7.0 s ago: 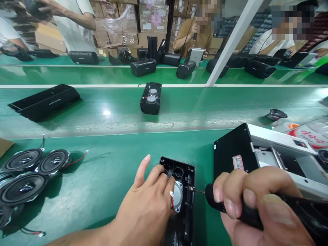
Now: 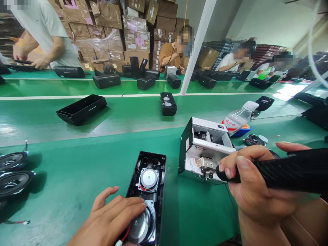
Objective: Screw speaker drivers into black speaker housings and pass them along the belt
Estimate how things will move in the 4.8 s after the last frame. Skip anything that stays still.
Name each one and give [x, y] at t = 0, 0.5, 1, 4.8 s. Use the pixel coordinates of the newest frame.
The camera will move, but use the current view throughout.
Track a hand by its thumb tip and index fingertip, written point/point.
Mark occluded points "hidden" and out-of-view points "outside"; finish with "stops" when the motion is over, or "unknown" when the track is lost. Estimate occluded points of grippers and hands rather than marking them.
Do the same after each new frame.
black electric screwdriver: [282, 171] [212, 205] [185, 187] outside
black speaker housing: [147, 198] [147, 198] [147, 198] [137, 194]
silver speaker driver with red wire: [140, 223] [144, 220] [144, 219] [146, 200]
left hand: [128, 231]/[150, 210] [134, 239]/[152, 216] [135, 231]/[152, 211] [147, 181]/[145, 187]
right hand: [239, 155]/[282, 147] [204, 184]/[212, 199] [167, 178]/[186, 153] [285, 170]/outside

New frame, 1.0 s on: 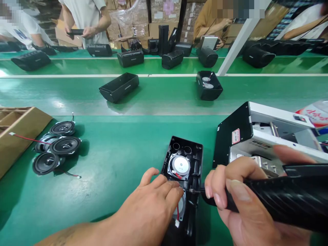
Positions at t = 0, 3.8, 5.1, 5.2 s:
black speaker housing: [180, 190] [171, 179] [174, 196] [175, 196]
silver speaker driver with red wire: [178, 205] [180, 186] stops
left hand: [166, 210]/[183, 197] [178, 167]/[177, 172] [160, 179]/[164, 158] [162, 181]/[164, 158]

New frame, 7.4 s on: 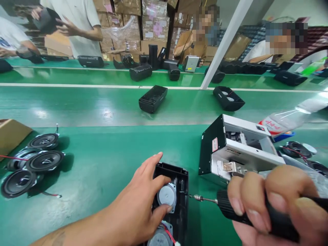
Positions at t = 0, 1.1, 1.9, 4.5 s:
black electric screwdriver: [277, 215] [245, 168] hidden [238, 210]
black speaker housing: [167, 212] [167, 210] [171, 204] [171, 214]
left hand: [162, 203]/[171, 182] [161, 202]/[170, 183] [163, 187]/[168, 169] [166, 197]/[176, 198]
right hand: [275, 184]/[269, 207] [191, 168]/[210, 150] unknown

